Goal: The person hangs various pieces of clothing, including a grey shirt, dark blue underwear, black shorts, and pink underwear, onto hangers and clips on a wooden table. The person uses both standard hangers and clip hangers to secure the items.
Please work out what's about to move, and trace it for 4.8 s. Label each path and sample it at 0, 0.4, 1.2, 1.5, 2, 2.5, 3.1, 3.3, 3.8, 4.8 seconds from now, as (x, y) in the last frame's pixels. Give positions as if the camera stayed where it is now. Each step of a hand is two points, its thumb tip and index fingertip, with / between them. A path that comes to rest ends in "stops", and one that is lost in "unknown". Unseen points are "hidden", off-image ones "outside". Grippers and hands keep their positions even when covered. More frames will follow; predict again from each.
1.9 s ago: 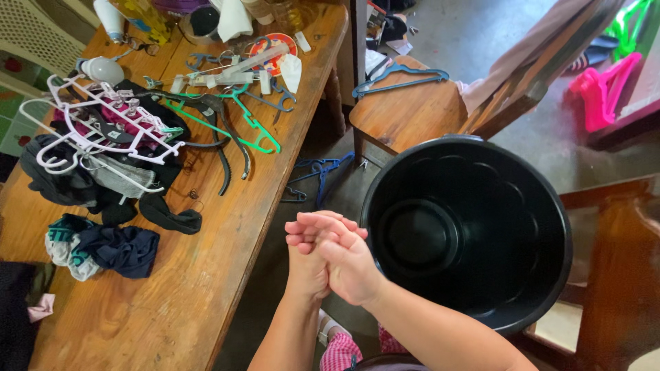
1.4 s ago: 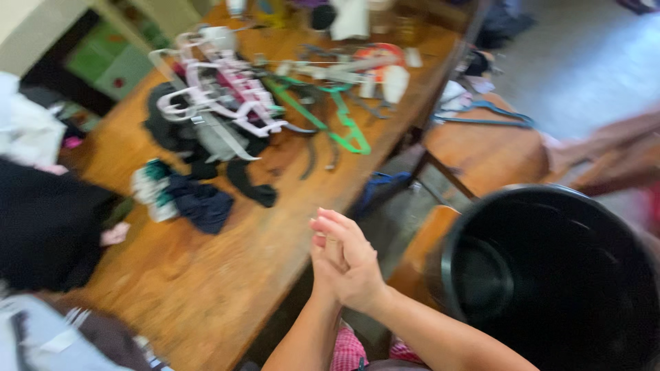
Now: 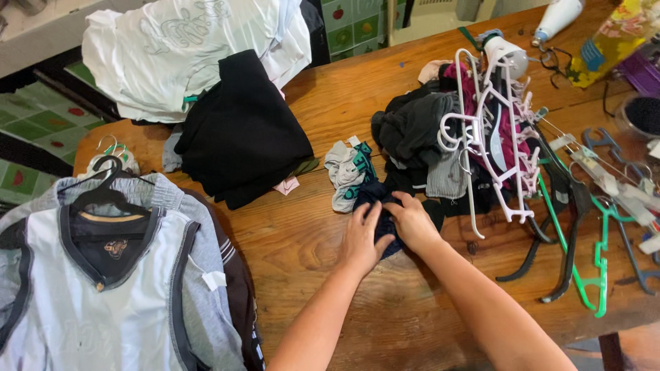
navy blue briefs: (379, 214) (378, 222) (363, 260) (354, 274) (348, 237) (346, 271) (357, 315) (362, 306) (358, 298) (358, 298)
left hand: (389, 237)/(378, 208) (357, 236)/(348, 230) (295, 252)/(306, 250) (332, 263)/(343, 264) (267, 264)/(273, 258) (248, 313)/(234, 303) (278, 292)/(270, 286) (311, 273)/(305, 253) (405, 296)/(401, 259) (402, 293)/(401, 259)
right hand: (396, 217)/(388, 208) (402, 198)/(402, 194) (421, 215)/(398, 211) (356, 264)/(367, 252) (427, 222)/(411, 222) (460, 255)/(460, 233) (426, 262)/(428, 250) (422, 256)/(418, 241) (645, 206)/(654, 185) outside

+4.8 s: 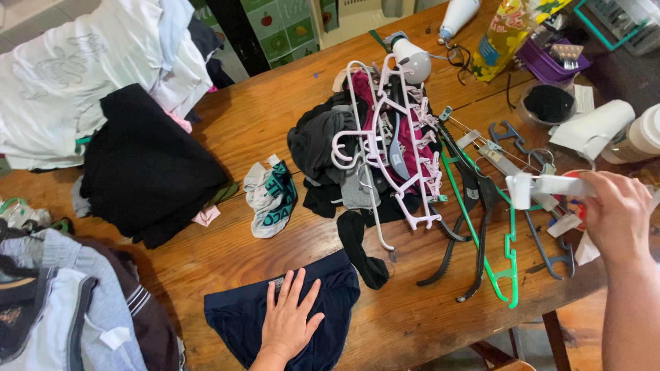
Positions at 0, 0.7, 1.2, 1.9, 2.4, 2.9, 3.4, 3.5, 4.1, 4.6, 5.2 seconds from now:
navy blue briefs: (284, 314) (284, 314) (284, 314) (286, 333) (283, 331) (280, 333) stops
translucent white clip hanger: (567, 187) (275, 268) (249, 272) (245, 271) (247, 270) (245, 269) (237, 269) (235, 269) (233, 271) stops
left hand: (322, 315)/(318, 281) (254, 304)/(235, 280) (206, 285)/(209, 279) (214, 288)/(219, 279) (208, 298)/(197, 295) (212, 303)/(201, 300) (213, 304)/(208, 298) (213, 304)/(207, 299) (212, 299)/(205, 297) (211, 297)/(204, 297) (207, 286)/(204, 279)
right hand: (584, 194)/(589, 184) (296, 261)/(294, 252) (274, 262)/(273, 259) (206, 278)/(208, 268) (205, 280)/(214, 274) (202, 279)/(215, 270) (200, 276)/(209, 266) (200, 277)/(209, 267) (202, 282)/(207, 276) (204, 285)/(210, 279) (265, 259)/(268, 255)

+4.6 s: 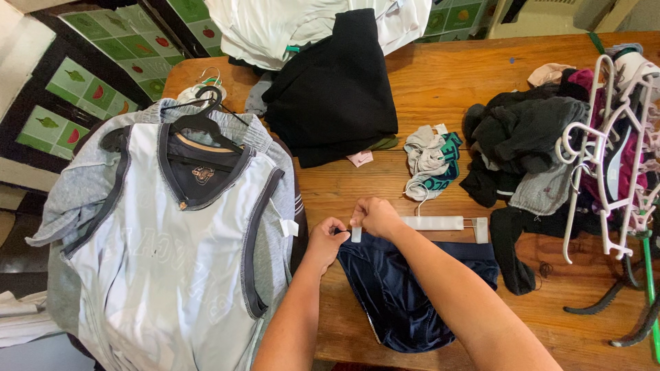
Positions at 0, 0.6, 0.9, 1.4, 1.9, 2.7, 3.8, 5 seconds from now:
navy blue briefs: (400, 291) (408, 291) (417, 293) (421, 293) (417, 293) (420, 293) (420, 294) (410, 295)
translucent white clip hanger: (420, 223) (417, 224) (412, 224) (413, 226) (414, 230) (419, 238) stops
left hand: (349, 234)/(344, 232) (361, 223)/(362, 216) (458, 230)/(460, 218) (482, 228)/(477, 220) (486, 225)/(476, 223) (484, 229)/(484, 218) (486, 232)/(487, 221) (343, 256)/(335, 241)
right hand: (353, 221)/(359, 218) (426, 222)/(428, 219) (482, 259)/(478, 239) (483, 261)/(493, 249) (492, 262)/(495, 254) (497, 255)/(505, 251) (499, 250)/(505, 244) (430, 249)/(424, 228)

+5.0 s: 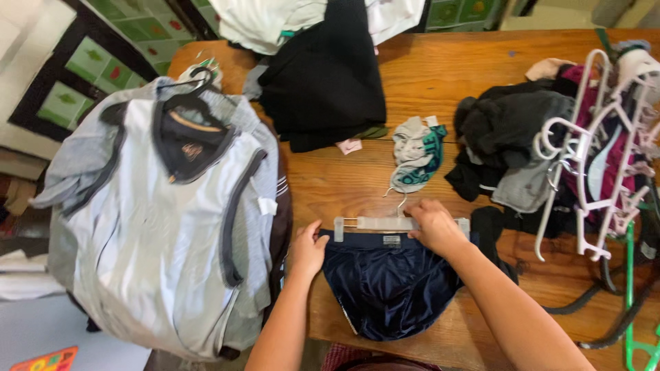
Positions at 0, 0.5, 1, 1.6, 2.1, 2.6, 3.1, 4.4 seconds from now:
navy blue briefs: (392, 281) (380, 280) (375, 279) (373, 281) (389, 277) (413, 280) (415, 276) (409, 286)
translucent white clip hanger: (398, 224) (403, 222) (402, 222) (400, 224) (399, 220) (386, 220) (384, 221) (390, 220)
left hand: (326, 238)/(319, 222) (327, 230)/(325, 227) (329, 229)/(328, 226) (327, 231)/(327, 230) (376, 219)/(379, 210) (455, 226)/(453, 218) (462, 227)/(462, 217) (458, 219)/(461, 209)
right hand: (409, 235)/(405, 215) (332, 217)/(331, 212) (331, 213)/(339, 211) (332, 212)/(339, 210) (443, 222)/(441, 214) (463, 242)/(470, 232) (468, 237)/(473, 229) (447, 233)/(450, 218)

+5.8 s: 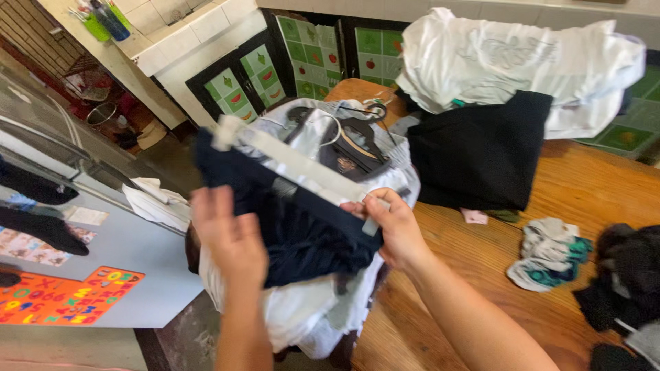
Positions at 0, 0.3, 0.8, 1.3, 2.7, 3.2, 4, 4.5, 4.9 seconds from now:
navy blue briefs: (294, 227) (318, 214) (306, 181) stops
translucent white clip hanger: (299, 169) (332, 164) (344, 142) stops
faded black briefs: (634, 270) (634, 270) (634, 270) (634, 270) (556, 341) (555, 318) (487, 324) (499, 328) (536, 317)
left hand: (252, 213)/(228, 189) (332, 186)/(321, 157) (353, 182)/(348, 156) (468, 246)/(473, 228) (606, 329)/(626, 310) (578, 366)/(565, 300) (435, 311)/(447, 288) (453, 329)/(466, 319) (454, 310)/(478, 280)
right hand: (372, 200)/(369, 200) (372, 179)/(369, 179) (441, 196)/(451, 186) (550, 279)/(584, 265) outside outside outside/(597, 348) outside/(618, 370) outside

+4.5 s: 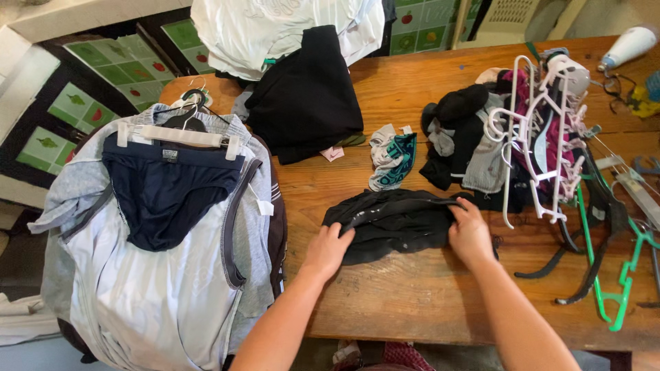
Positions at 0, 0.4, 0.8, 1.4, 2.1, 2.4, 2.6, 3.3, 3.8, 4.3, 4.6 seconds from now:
faded black briefs: (392, 224) (395, 200) (400, 259) (394, 264) (389, 256) (373, 238) (374, 239) (372, 255) (382, 281) (384, 222) (377, 204)
left hand: (343, 244)/(350, 230) (308, 226)/(308, 192) (321, 293)/(323, 295) (366, 228)/(367, 221) (359, 252)/(358, 248) (342, 200)/(335, 183) (345, 245)/(344, 233) (306, 244)/(316, 237) (341, 243)/(351, 228) (310, 221)/(300, 212) (297, 184)/(276, 172)
right hand: (453, 222)/(450, 203) (470, 208)/(470, 181) (454, 284)/(444, 286) (415, 218)/(412, 219) (431, 218)/(432, 204) (429, 196)/(429, 187) (418, 247)/(417, 232) (412, 303)/(418, 285) (356, 233)/(346, 232) (470, 218)/(457, 217) (457, 222)/(456, 213)

